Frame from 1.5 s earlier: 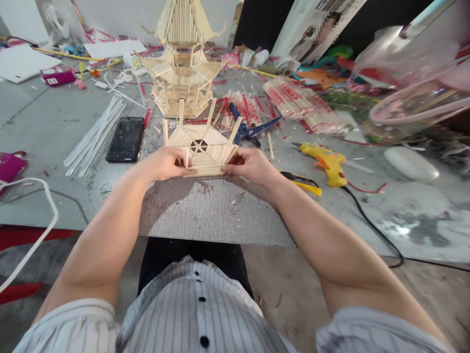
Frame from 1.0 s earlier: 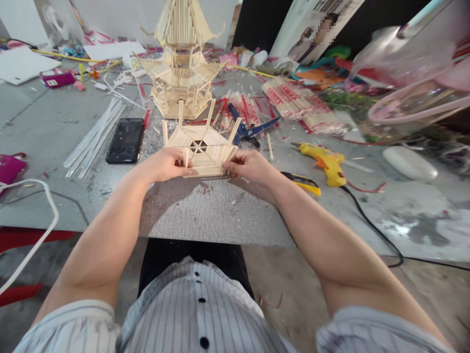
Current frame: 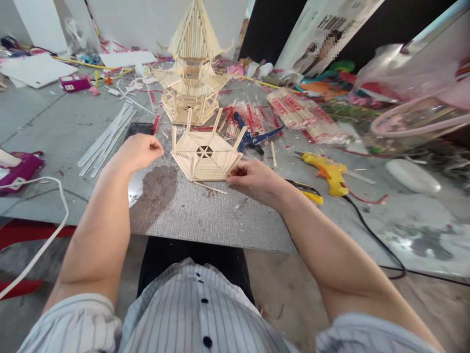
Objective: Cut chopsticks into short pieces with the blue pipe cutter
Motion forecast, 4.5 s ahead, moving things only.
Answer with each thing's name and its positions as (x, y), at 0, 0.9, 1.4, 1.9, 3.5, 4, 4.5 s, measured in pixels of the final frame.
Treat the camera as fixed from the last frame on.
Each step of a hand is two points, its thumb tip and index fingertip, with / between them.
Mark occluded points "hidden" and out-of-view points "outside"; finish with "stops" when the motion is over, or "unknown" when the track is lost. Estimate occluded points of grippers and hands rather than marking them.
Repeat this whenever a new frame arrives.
left hand: (163, 154)/(162, 156) (165, 139)/(167, 140) (168, 141)/(170, 137) (174, 120)/(171, 125) (167, 152)/(171, 150) stops
right hand: (226, 181)/(233, 181) (228, 178)/(231, 178) (233, 171)/(237, 171) (279, 141)/(279, 143) unknown

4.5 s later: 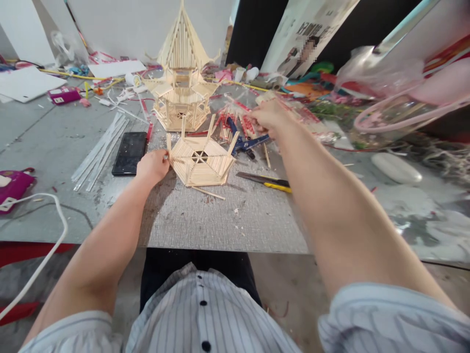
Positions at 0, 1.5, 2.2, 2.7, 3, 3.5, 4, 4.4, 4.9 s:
hexagonal chopstick base with posts: (200, 161) (191, 156) (190, 158) (192, 159) (198, 158) stops
pair of wooden chopsticks: hidden (240, 139) (227, 141) (225, 143) (245, 134) (242, 134) (246, 131) (244, 132) (237, 134)
red and clear chopstick wrapper: hidden (240, 139) (227, 141) (225, 143) (245, 134) (242, 134) (246, 131) (244, 132) (237, 134)
left hand: (164, 161)/(167, 159) (158, 149)/(156, 135) (151, 137)/(152, 127) (160, 158)/(162, 156) (171, 169)/(178, 170) (179, 176)/(185, 176) (181, 175)/(182, 173) (175, 169)/(176, 168) (171, 161)/(169, 160)

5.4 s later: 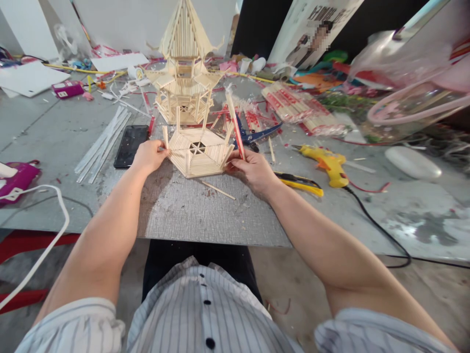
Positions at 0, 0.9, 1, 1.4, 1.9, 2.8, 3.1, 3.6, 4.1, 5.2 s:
short chopstick piece: (217, 189) (217, 189) (217, 189) (217, 189) (217, 189) (217, 189) (217, 189) (217, 189) (233, 202) (238, 188)
pair of wooden chopsticks: (236, 127) (235, 130) (234, 130) (234, 130) (232, 130) (243, 125) (243, 126) (219, 172) (205, 186) (254, 122)
red and clear chopstick wrapper: (236, 127) (235, 130) (234, 130) (234, 130) (232, 130) (243, 125) (243, 126) (219, 172) (205, 186) (254, 122)
left hand: (170, 153)/(166, 152) (168, 152)/(165, 151) (168, 153)/(165, 151) (167, 152)/(164, 150) (168, 151)/(165, 150) (178, 168)/(177, 166) (179, 173)/(182, 171) (177, 166)/(178, 168) (171, 161)/(168, 163) (183, 173)/(177, 170)
right hand: (231, 163)/(227, 160) (229, 165)/(227, 161) (228, 165)/(227, 162) (228, 165)/(226, 162) (226, 165)/(223, 162) (233, 156)/(229, 146) (234, 157)/(230, 147) (223, 182)/(222, 185) (225, 189)/(232, 192) (237, 147)/(233, 138)

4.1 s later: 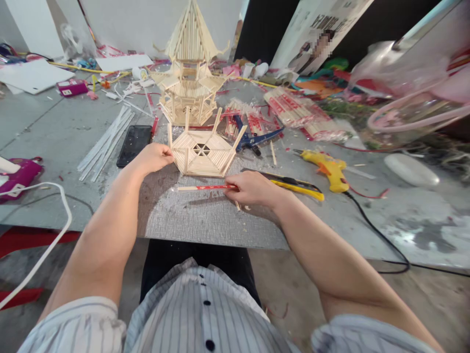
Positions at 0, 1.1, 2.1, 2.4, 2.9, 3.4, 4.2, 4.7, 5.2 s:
short chopstick piece: (237, 204) (239, 187) stops
pair of wooden chopsticks: (208, 187) (258, 125) (258, 128) (260, 126) (263, 124) (256, 126) (228, 168) (231, 171) (236, 139)
red and clear chopstick wrapper: (208, 187) (258, 125) (258, 128) (260, 126) (263, 124) (256, 126) (228, 168) (230, 171) (235, 139)
left hand: (174, 161)/(171, 164) (186, 173)/(180, 170) (187, 176)/(183, 175) (188, 177)/(184, 175) (182, 169)/(180, 168) (173, 157)/(167, 156) (162, 142)/(164, 151) (167, 148)/(167, 147) (155, 125)/(160, 126)
right hand: (228, 191)/(234, 194) (241, 150)/(236, 140) (240, 150)/(237, 142) (243, 149)/(238, 141) (243, 148)/(238, 143) (240, 159)/(236, 158) (230, 182)/(227, 182) (247, 180)/(241, 184) (247, 157)/(233, 167)

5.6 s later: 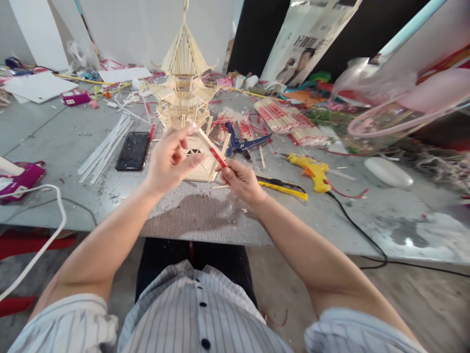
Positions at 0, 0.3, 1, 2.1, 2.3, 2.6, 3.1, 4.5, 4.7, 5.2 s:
pair of wooden chopsticks: (213, 150) (193, 138) (231, 129) (271, 143) (264, 144) (253, 150) (256, 157) (249, 143) stops
red and clear chopstick wrapper: (214, 152) (198, 150) (218, 175) (160, 136) (152, 131) (156, 138) (163, 149) stops
yellow and black utility knife: (282, 187) (282, 187) (282, 187) (282, 187) (282, 187) (282, 187) (282, 187) (280, 184) (268, 179) (302, 129)
left hand: (199, 154)/(195, 134) (192, 118)/(203, 136) (222, 163)/(214, 177) unknown
right hand: (222, 171)/(215, 174) (208, 184)/(207, 191) (219, 182)/(216, 188) (296, 131)/(272, 143) (288, 134)/(269, 143) (288, 134)/(266, 147) (267, 141)/(252, 155) (263, 172)/(265, 167) (268, 184)/(268, 179) (302, 139)/(304, 134)

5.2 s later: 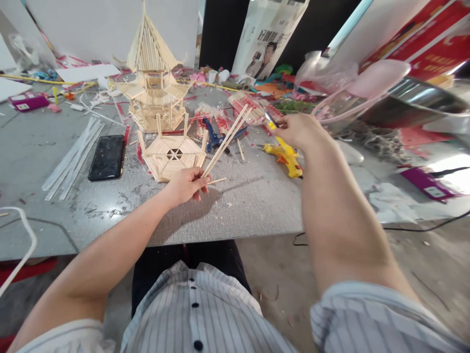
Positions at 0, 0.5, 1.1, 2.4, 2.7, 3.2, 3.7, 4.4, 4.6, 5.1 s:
pair of wooden chopsticks: (227, 141) (223, 144) (236, 149) (287, 156) (291, 160) (280, 148) (252, 182) (217, 172) (215, 170) (210, 172)
yellow and black utility knife: (272, 123) (271, 130) (269, 140) stops
blue pipe cutter: (216, 139) (216, 139) (219, 138) (231, 130) (223, 140) (221, 140) (244, 133) (255, 134) (243, 138) (244, 138)
left hand: (209, 180)/(208, 183) (210, 181)/(208, 186) (213, 186)/(211, 192) (212, 186)/(217, 183) (216, 187)/(220, 188) (217, 186)/(218, 190) (213, 192)/(211, 196) (203, 190)/(199, 188) (202, 191)/(199, 183) (152, 137)/(149, 141)

